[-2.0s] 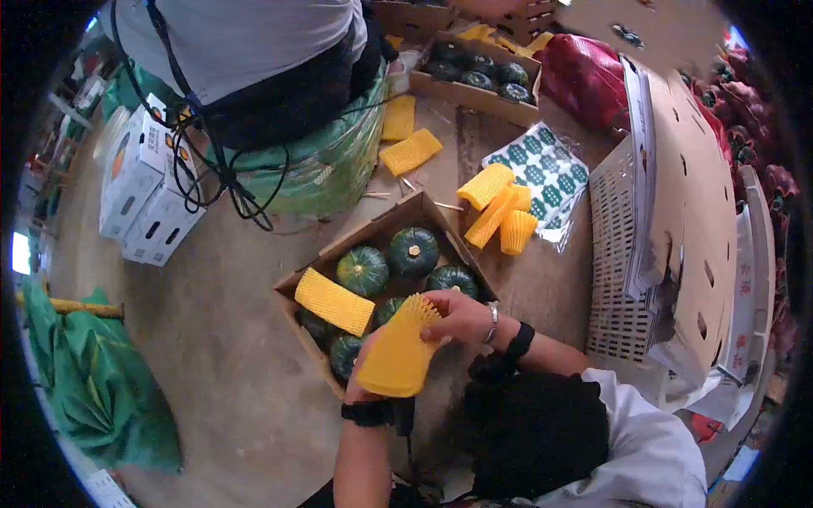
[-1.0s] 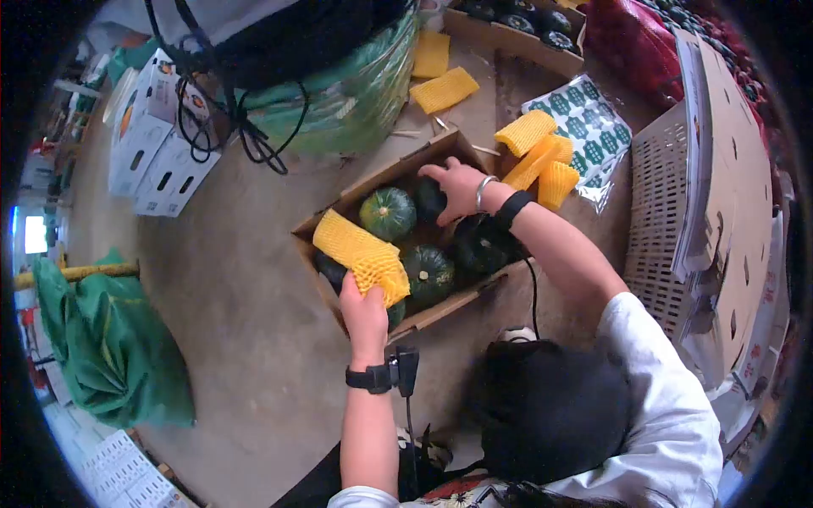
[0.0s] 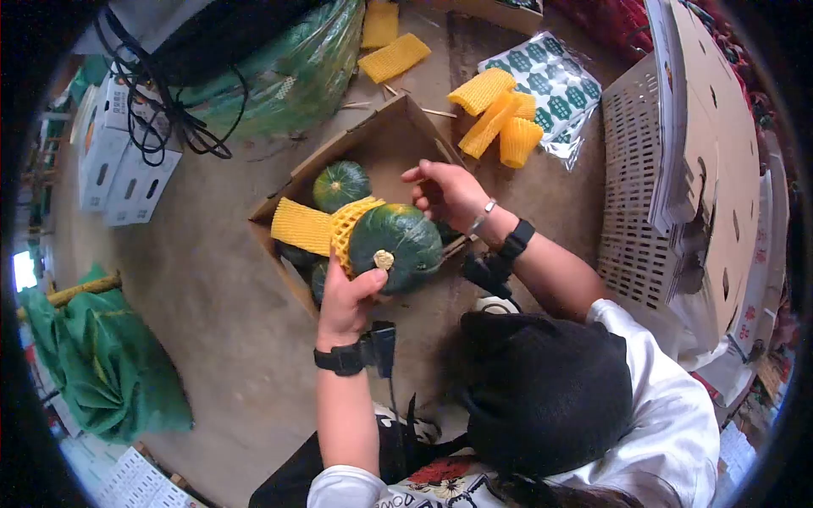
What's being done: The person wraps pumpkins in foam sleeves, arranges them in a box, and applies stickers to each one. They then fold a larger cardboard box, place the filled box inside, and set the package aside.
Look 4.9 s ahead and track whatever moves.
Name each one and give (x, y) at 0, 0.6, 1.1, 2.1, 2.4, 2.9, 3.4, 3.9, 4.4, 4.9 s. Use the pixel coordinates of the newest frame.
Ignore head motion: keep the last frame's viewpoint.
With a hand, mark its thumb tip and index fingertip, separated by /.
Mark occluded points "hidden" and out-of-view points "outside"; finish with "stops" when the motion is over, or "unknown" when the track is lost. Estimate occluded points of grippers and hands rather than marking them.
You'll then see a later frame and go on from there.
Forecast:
dark green pumpkin: (395, 248) (388, 227) (400, 184) (395, 151) stops
dark green pumpkin: (439, 202) (439, 202) (439, 202) (439, 202) (432, 196) (408, 238) (405, 236) (429, 236) (446, 199) (420, 211)
yellow foam net sleeve: (348, 225) (389, 225) (413, 176) (394, 153) stops
yellow foam net sleeve: (488, 124) (488, 124) (488, 124) (442, 273) (408, 254) (366, 230) (404, 233) (452, 232) (451, 197) (417, 212)
yellow foam net sleeve: (518, 141) (518, 141) (518, 141) (518, 141) (518, 141) (518, 141) (518, 141) (518, 141) (521, 143) (440, 292)
left hand: (385, 275)/(368, 218) (391, 245)/(348, 209) (421, 203)/(389, 150) (424, 261)/(416, 251) (397, 256)/(400, 240) (430, 257)/(376, 221) (400, 258)/(372, 213) (459, 270)/(429, 200) (459, 234)/(451, 179) (447, 283)/(437, 240)
right hand: (413, 175)/(401, 188) (421, 196)/(407, 184) (431, 166)/(419, 164) (454, 249)/(441, 246) (429, 243)/(421, 223) (418, 221)/(417, 192) (438, 195)/(439, 194) (456, 205)/(434, 205) (525, 151)/(528, 130) (454, 278)/(445, 266)

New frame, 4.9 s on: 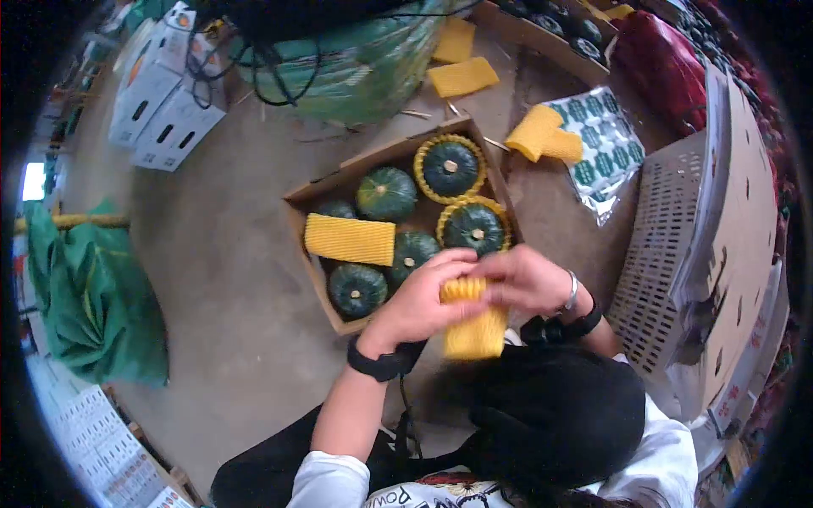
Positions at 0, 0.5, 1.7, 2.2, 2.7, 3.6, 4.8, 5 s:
dark green pumpkin: (386, 194) (373, 204) (412, 289) (370, 268) (338, 297) (392, 185) (389, 193) (389, 193)
dark green pumpkin: (334, 211) (334, 211) (334, 211) (334, 211) (334, 211) (334, 211) (334, 211) (323, 240)
yellow foam net sleeve: (473, 319) (316, 262) (362, 262) (374, 269) (339, 300) (396, 183) (389, 195) (389, 195)
yellow foam net sleeve: (349, 239) (349, 239) (349, 239) (349, 239) (325, 224) (439, 143) (328, 284) (272, 287)
left hand: (481, 311)/(480, 268) (319, 267)/(313, 245) (385, 316)/(396, 260) (366, 287)/(329, 246) (333, 311)/(323, 260) (421, 202)/(394, 161) (320, 303)/(320, 277) (269, 293)/(266, 277)
right hand: (487, 308)/(481, 295) (381, 213)/(355, 177) (408, 230)/(390, 245) (419, 246)/(414, 219) (339, 245)/(340, 220) (452, 170)/(460, 151) (342, 263)/(334, 244) (330, 250)/(305, 217)

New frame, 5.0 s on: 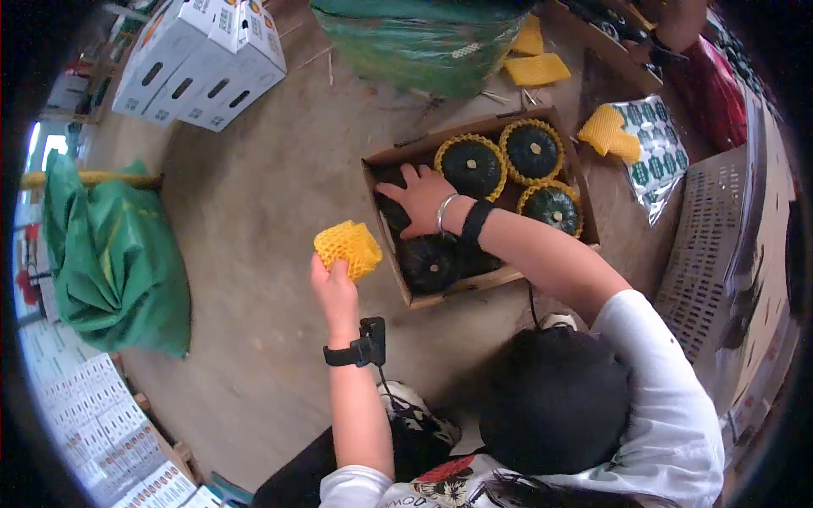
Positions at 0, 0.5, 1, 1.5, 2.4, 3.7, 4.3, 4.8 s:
dark green pumpkin: (399, 207) (435, 245) (463, 238) (464, 273) (453, 259) (411, 189) stops
dark green pumpkin: (475, 257) (475, 257) (475, 257) (475, 257) (475, 257) (475, 257) (475, 257) (486, 244)
yellow foam net sleeve: (348, 249) (387, 223) (411, 211) (428, 232) (465, 255) (410, 190) stops
yellow foam net sleeve: (601, 128) (601, 128) (601, 128) (601, 128) (601, 128) (522, 291) (500, 247) (385, 239)
left hand: (341, 256)/(337, 239) (435, 266)/(405, 219) (478, 262)/(427, 212) (474, 288)/(442, 231) (477, 284)/(441, 215) (551, 261)/(541, 201) (481, 259)/(467, 229) (376, 244)/(378, 221)
right hand: (409, 217)/(386, 180) (449, 272)/(427, 199) (482, 262)/(474, 189) (463, 246)/(468, 232) (459, 216)/(428, 207) (552, 257)/(540, 202) (539, 241)/(545, 229) (485, 257)/(473, 215)

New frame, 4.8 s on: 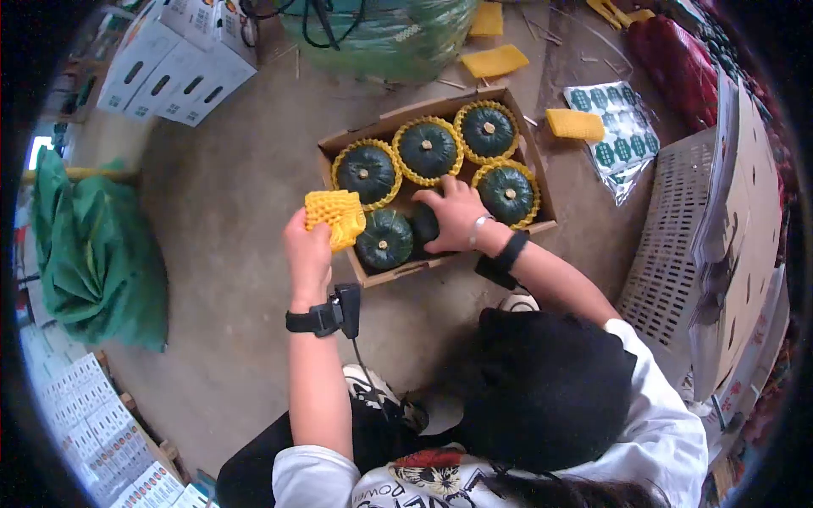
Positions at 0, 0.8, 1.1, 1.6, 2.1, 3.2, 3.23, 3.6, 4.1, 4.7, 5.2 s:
dark green pumpkin: (436, 221) (464, 212) (463, 212) (465, 249) (436, 223) (452, 208) (453, 207) (455, 208) (443, 207) stops
dark green pumpkin: (384, 239) (384, 239) (384, 239) (384, 239) (384, 239) (384, 239) (384, 239) (384, 239) (384, 239) (384, 239) (370, 228)
yellow foam net sleeve: (335, 217) (405, 217) (403, 217) (431, 206) (438, 223) (452, 207) (453, 206) (455, 208) (440, 196) stops
yellow foam net sleeve: (575, 124) (575, 124) (575, 124) (575, 124) (575, 124) (575, 124) (575, 124) (577, 120) (477, 249) (366, 212) (285, 233)
left hand: (325, 221)/(327, 200) (389, 216)/(405, 193) (393, 217)/(407, 192) (434, 262)/(445, 213) (430, 239)/(398, 187) (463, 236)/(464, 186) (464, 235)/(465, 185) (464, 229)/(456, 183) (475, 247)/(450, 173) (353, 228)/(345, 202) (279, 245)/(275, 221)
right hand: (436, 235)/(422, 193) (492, 164)/(458, 154) (482, 184)/(465, 168) (461, 209)/(445, 214) (475, 206)/(468, 187) (488, 207)/(483, 186) (488, 207)/(484, 185) (576, 120)/(572, 97) (490, 245)/(478, 227) (383, 187)/(384, 170) (369, 245)/(364, 195)

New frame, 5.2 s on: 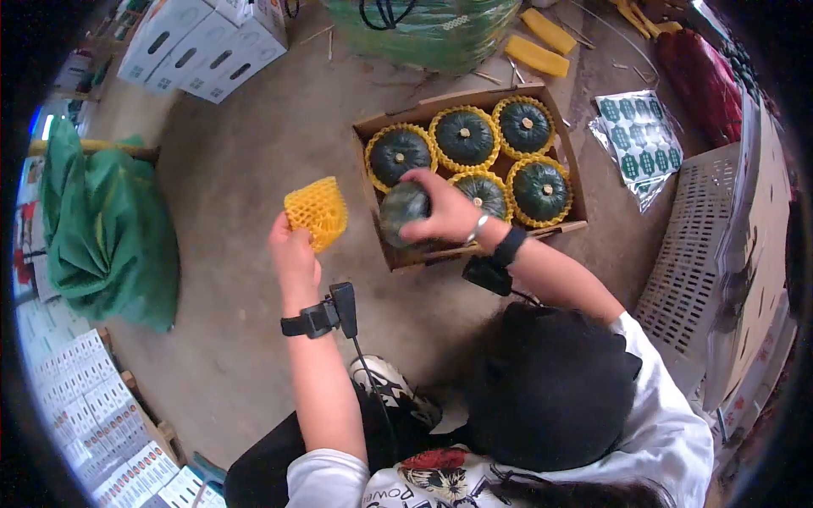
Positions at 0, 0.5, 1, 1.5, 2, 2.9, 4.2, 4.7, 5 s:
dark green pumpkin: (406, 213) (458, 210) (454, 216) (465, 243) (430, 215) (409, 222) (406, 225) (422, 224) (421, 220)
yellow foam net sleeve: (316, 212) (413, 196) (385, 196) (437, 193) (434, 216) (419, 227) (410, 218) (440, 227) (429, 213)
left hand: (309, 225)/(305, 199) (459, 226)/(431, 188) (386, 196)/(397, 175) (440, 246)/(438, 193) (425, 218)/(395, 190) (423, 232)/(427, 184) (405, 245)/(408, 192) (472, 224)/(462, 177) (495, 218)/(483, 182)
right hand: (406, 231)/(402, 179) (467, 179)/(455, 174) (465, 216)/(458, 166) (471, 186)/(444, 191) (480, 215)/(466, 188) (450, 227)/(441, 205) (437, 233)/(426, 206) (623, 159)/(632, 156) (645, 152)/(642, 149)

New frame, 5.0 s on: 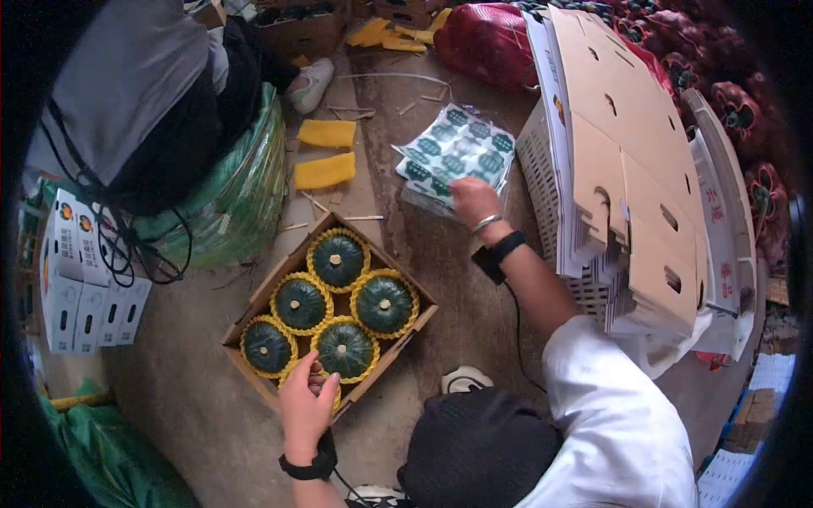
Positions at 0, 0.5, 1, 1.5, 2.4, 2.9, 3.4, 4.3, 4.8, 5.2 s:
sheet of green stickers: (457, 152) (330, 276) (242, 416) (222, 357) (259, 419) (263, 399) (265, 385) (251, 426) (216, 435) (198, 437)
green label sticker: hidden hidden hidden hidden (305, 415) (308, 391) (325, 257) stops
green label sticker: hidden hidden hidden hidden hidden hidden hidden (263, 384) (274, 317) (276, 322)
left hand: (336, 380)/(314, 356) (393, 391)/(311, 351) (195, 428)/(193, 412) (192, 440)/(224, 424) (301, 405)/(305, 411) (305, 399)/(308, 400) (286, 396)/(290, 397) (251, 443)/(255, 436) (205, 449)/(206, 448) (194, 455)/(190, 445)
right hand: (458, 190)/(454, 188) (349, 304)/(352, 302) (302, 392)/(265, 343) (282, 322)/(269, 279) (318, 412)/(305, 402) (317, 386)/(320, 385) (344, 276)/(347, 272) (287, 365)/(288, 364) (297, 324)/(297, 315) (301, 395)/(297, 365)

